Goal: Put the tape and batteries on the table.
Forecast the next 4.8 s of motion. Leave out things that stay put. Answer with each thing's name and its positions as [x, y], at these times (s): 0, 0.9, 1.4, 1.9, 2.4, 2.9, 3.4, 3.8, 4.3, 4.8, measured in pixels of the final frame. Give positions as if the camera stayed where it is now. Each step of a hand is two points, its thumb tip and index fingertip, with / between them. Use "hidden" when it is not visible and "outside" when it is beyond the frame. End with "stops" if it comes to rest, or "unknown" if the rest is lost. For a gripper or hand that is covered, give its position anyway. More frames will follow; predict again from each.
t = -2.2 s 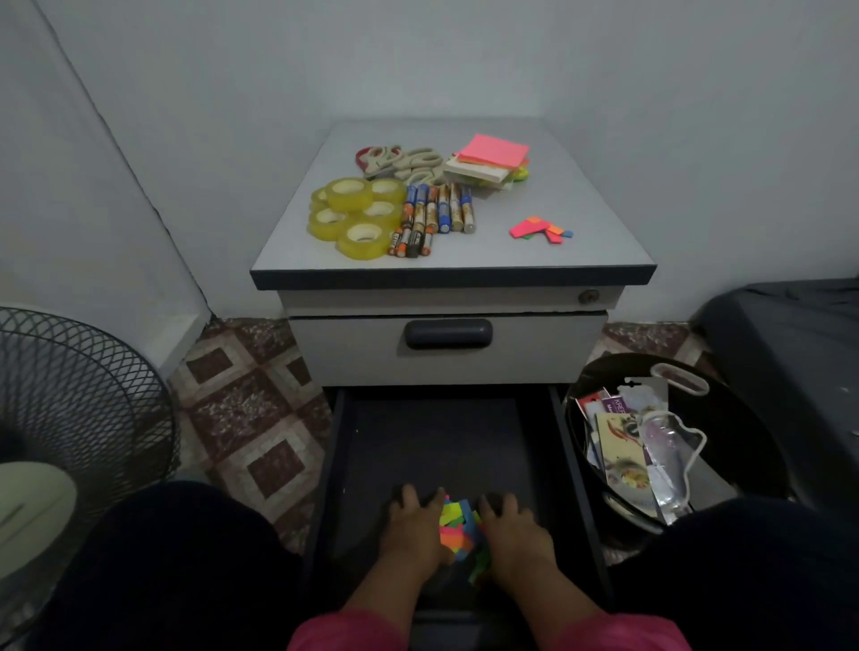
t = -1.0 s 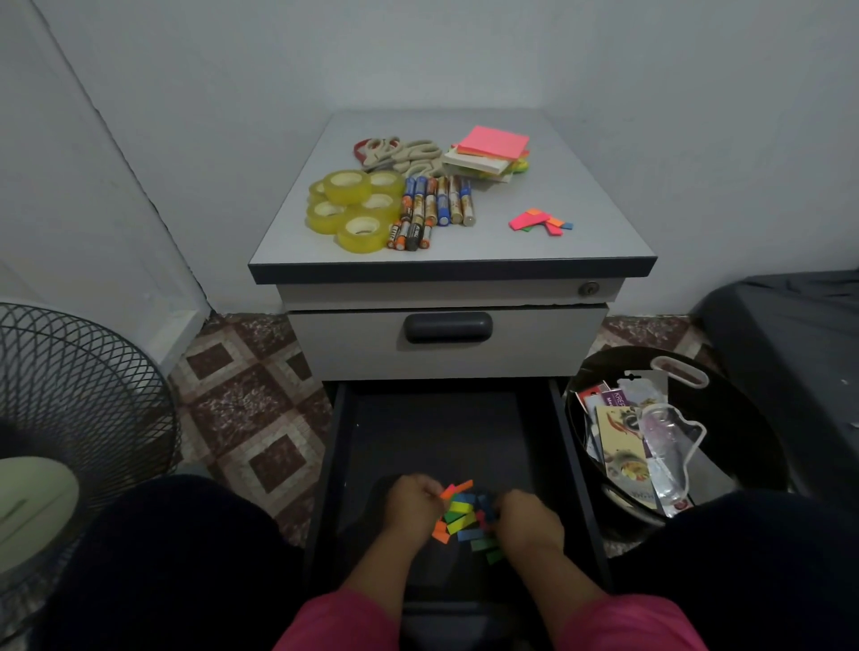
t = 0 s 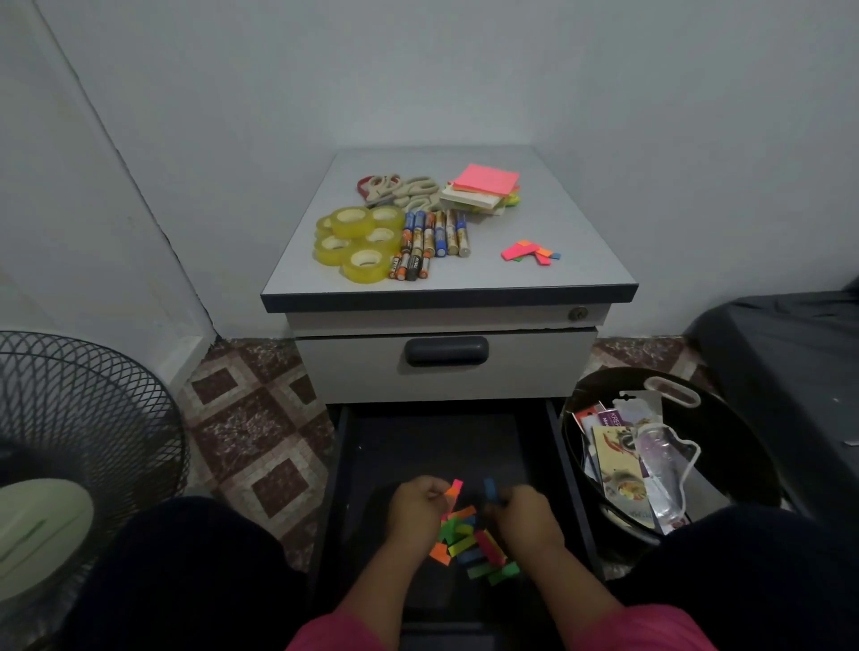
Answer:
orange and pink page flags: [452, 493] [512, 234] [509, 248] [509, 248] [509, 248] [509, 248] [509, 248] [509, 248] hidden hidden
blue page flags: [490, 491] [538, 226] [543, 248] [543, 248] [543, 248] [543, 248] [543, 248] [543, 248] hidden hidden
orange page flags: hidden hidden [436, 550] [436, 550] [446, 553] [442, 547] [443, 528] [465, 415] [515, 227] [512, 244]
pink and yellow page flags: hidden hidden [493, 547] [493, 547] [493, 543] [493, 539] [493, 535] [504, 418] [542, 219] [538, 249]
left hand: [445, 502]/[453, 494] [504, 218]/[507, 229] [497, 230]/[512, 215] [420, 477]/[438, 457] [435, 546]/[430, 527] [431, 555]/[426, 541] [437, 546]/[437, 538] [465, 426]/[473, 426] [499, 225]/[513, 225] [493, 230]/[499, 212]
right hand: [484, 507]/[486, 510] [541, 236]/[541, 229] [572, 234]/[560, 218] [500, 495]/[510, 467] [483, 558]/[474, 517] [485, 544]/[472, 521] [488, 535]/[480, 528] [491, 408]/[495, 395] [539, 214]/[538, 195] [542, 217]/[543, 201]

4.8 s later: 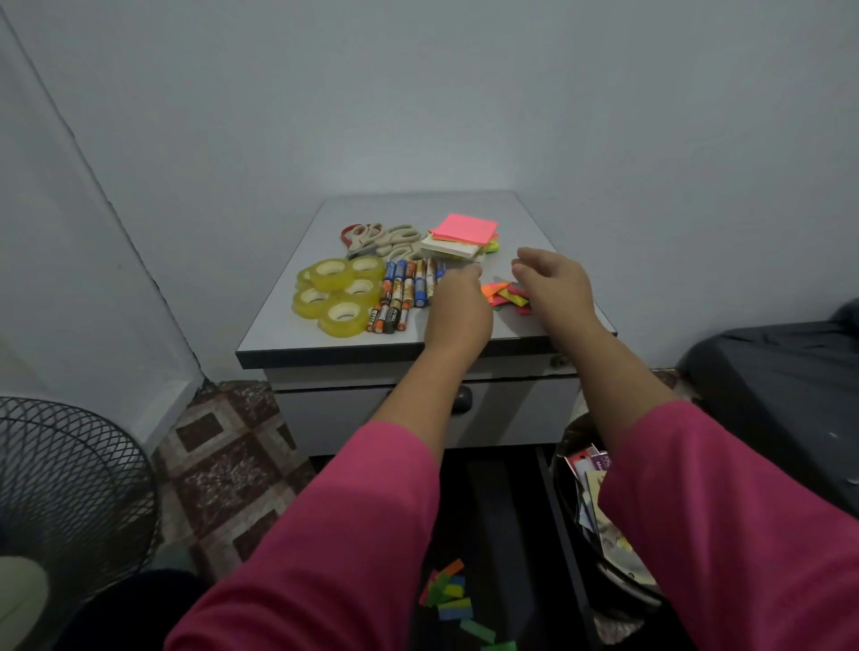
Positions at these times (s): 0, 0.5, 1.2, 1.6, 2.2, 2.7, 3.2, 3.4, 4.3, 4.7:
green and pink page flags: hidden [430, 598] [436, 598] [439, 598] [435, 596] [426, 548] [475, 298] stops
orange and yellow page flags: hidden [451, 582] [455, 594] [457, 599] [462, 580] [461, 528] [522, 284] [515, 261] [510, 284] [510, 284]
left hand: [470, 279]/[476, 260] [446, 414]/[461, 409] [429, 590]/[429, 570] [438, 605]/[431, 590] [421, 594]/[421, 591] [429, 550]/[432, 556] [479, 290]/[484, 291] [480, 277]/[487, 268] [483, 305]/[495, 299] [431, 532]/[448, 527]
right hand: [518, 266]/[519, 249] [501, 403]/[489, 403] [459, 596]/[449, 561] [456, 605]/[460, 577] [477, 581]/[462, 572] [476, 536]/[468, 539] [536, 293]/[524, 302] [536, 269]/[526, 265] [527, 335]/[512, 323] [481, 539]/[466, 525]

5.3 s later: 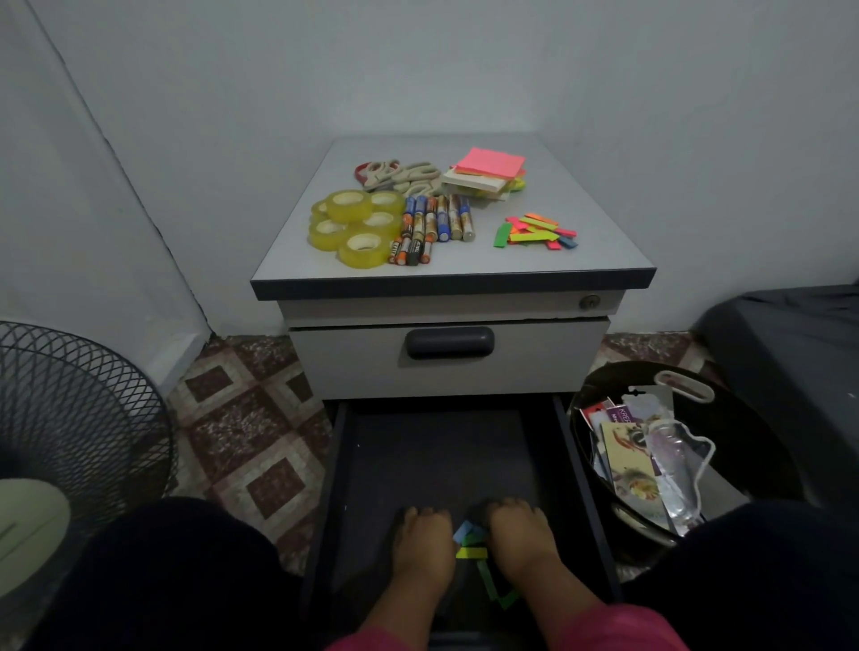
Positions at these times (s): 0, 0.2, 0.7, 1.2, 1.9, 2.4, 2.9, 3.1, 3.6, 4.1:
blue, yellow and green page flags: [468, 546] [468, 546] [472, 547] [474, 549] [489, 572] [488, 574] [486, 575] [484, 578] [481, 569] [480, 565]
green and blue page flags: hidden hidden hidden hidden [503, 575] [502, 574] [501, 576] [500, 570] [501, 556] [500, 556]
left hand: [451, 528]/[440, 523] [446, 531]/[443, 531] [450, 537]/[450, 529] [454, 537]/[462, 527] [475, 559]/[470, 548] [472, 554]/[466, 545] [463, 556]/[464, 551] [467, 553]/[480, 541] [469, 551]/[471, 541] [467, 564]/[454, 553]
right hand: [499, 521]/[483, 503] [499, 521]/[484, 508] [497, 527]/[493, 516] [513, 544]/[508, 534] [509, 564]/[510, 546] [509, 560]/[510, 550] [505, 565]/[507, 551] [507, 559]/[504, 546] [500, 549]/[512, 541] [502, 544]/[513, 536]

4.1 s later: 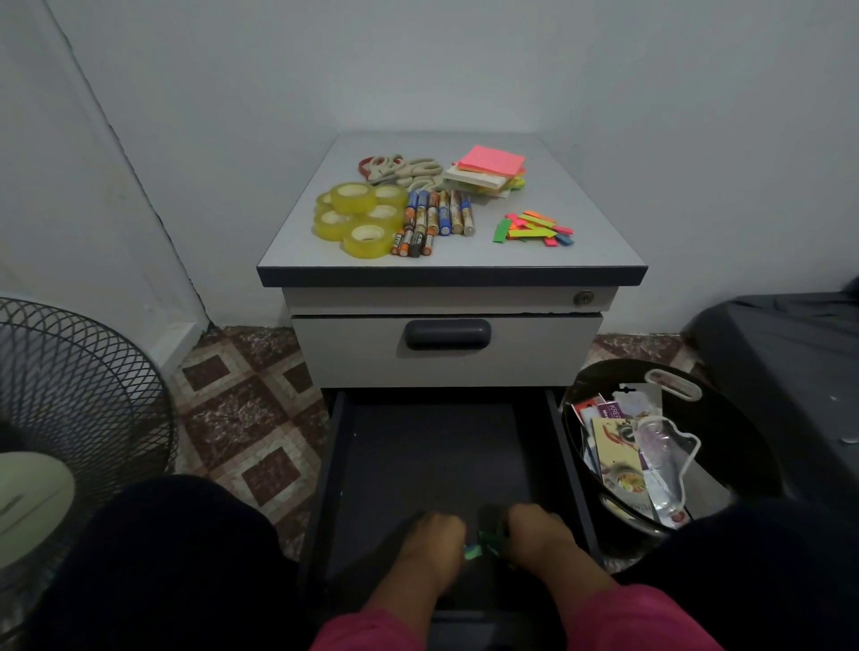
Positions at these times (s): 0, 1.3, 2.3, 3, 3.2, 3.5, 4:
blue, yellow and green page flags: [471, 552] [483, 283] [526, 238] stops
green and blue page flags: [491, 542] [518, 270] [529, 218] [516, 220] stops
left hand: [459, 551]/[447, 540] [489, 293]/[487, 289] [500, 210]/[507, 203] [492, 216]/[514, 200] [497, 213]/[516, 202] [493, 229]/[514, 218] [446, 514]/[448, 516]
right hand: [493, 532]/[503, 525] [518, 283]/[509, 277] [559, 211]/[541, 195] [544, 220]/[529, 202] [543, 220]/[528, 201] [544, 233]/[536, 209] [460, 516]/[451, 493]

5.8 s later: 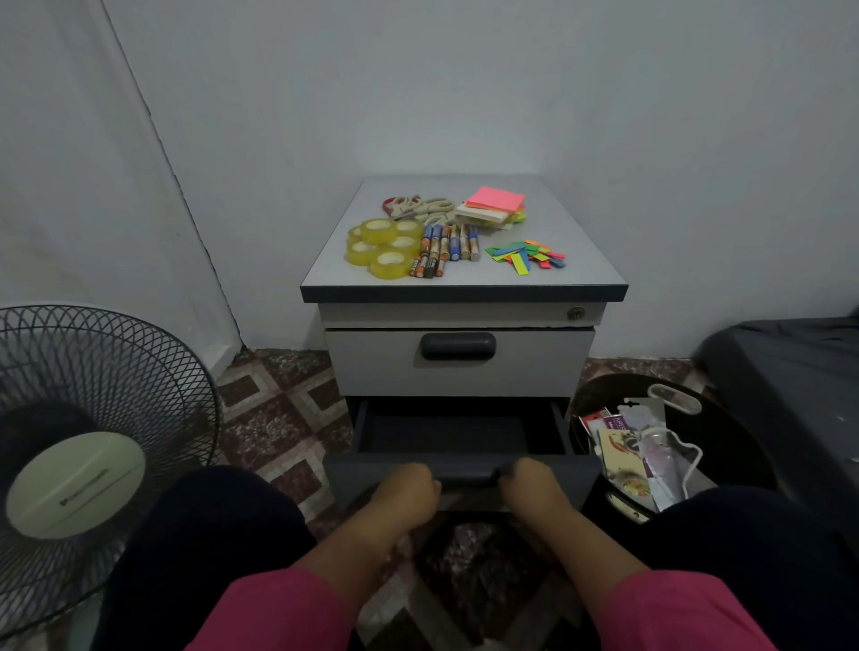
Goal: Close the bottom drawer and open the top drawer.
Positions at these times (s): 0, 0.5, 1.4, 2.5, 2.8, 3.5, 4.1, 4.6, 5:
dark-lined bottom drawer: [462, 456] [462, 434] [461, 415] [454, 438] [454, 438] [454, 438] [454, 438] hidden hidden
top drawer with cardboard dividers: [458, 361] [458, 361] [458, 361] [459, 388] [462, 395] [465, 414] [456, 428] [450, 442] [447, 449]
left hand: [436, 482]/[423, 499] [460, 431]/[447, 411] [451, 379]/[465, 353] [445, 391]/[455, 386] [408, 344]/[420, 347] [430, 375]/[419, 327] [430, 391]/[414, 342] [423, 369]/[403, 386] [408, 402]/[406, 413]
right hand: [505, 477]/[505, 483] [486, 461]/[484, 449] [479, 436]/[480, 408] [486, 347]/[481, 343] [486, 342]/[497, 375] [488, 382]/[488, 331] [492, 356]/[489, 358] [483, 384]/[496, 383] [512, 415]/[505, 409]

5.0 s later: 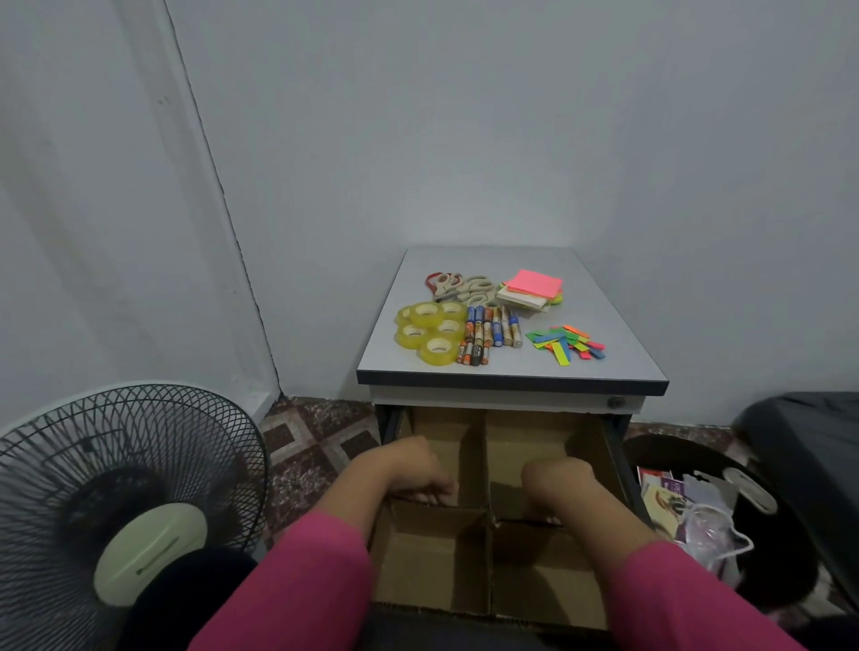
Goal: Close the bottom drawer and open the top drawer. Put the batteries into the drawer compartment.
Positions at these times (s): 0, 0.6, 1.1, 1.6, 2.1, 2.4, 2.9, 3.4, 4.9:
top drawer with cardboard dividers: [490, 537] [491, 527] [491, 514] stops
black battery: [476, 356] [476, 356] [476, 356] [478, 352] [516, 353] [509, 359] [492, 357] stops
left hand: [452, 487]/[450, 498] [456, 495]/[452, 512] [456, 372]/[464, 359] [445, 376]/[455, 360] [466, 381]/[471, 351] [467, 372]/[465, 341] [468, 372]/[465, 351] [471, 364]/[465, 346] [489, 361]/[492, 339]
right hand: [554, 505]/[546, 495] [535, 513]/[539, 502] [489, 361]/[488, 335] [482, 390]/[478, 370] [517, 376]/[519, 358] [516, 366]/[512, 349] [500, 361]/[502, 343] [501, 362]/[504, 346] [502, 364]/[498, 342]

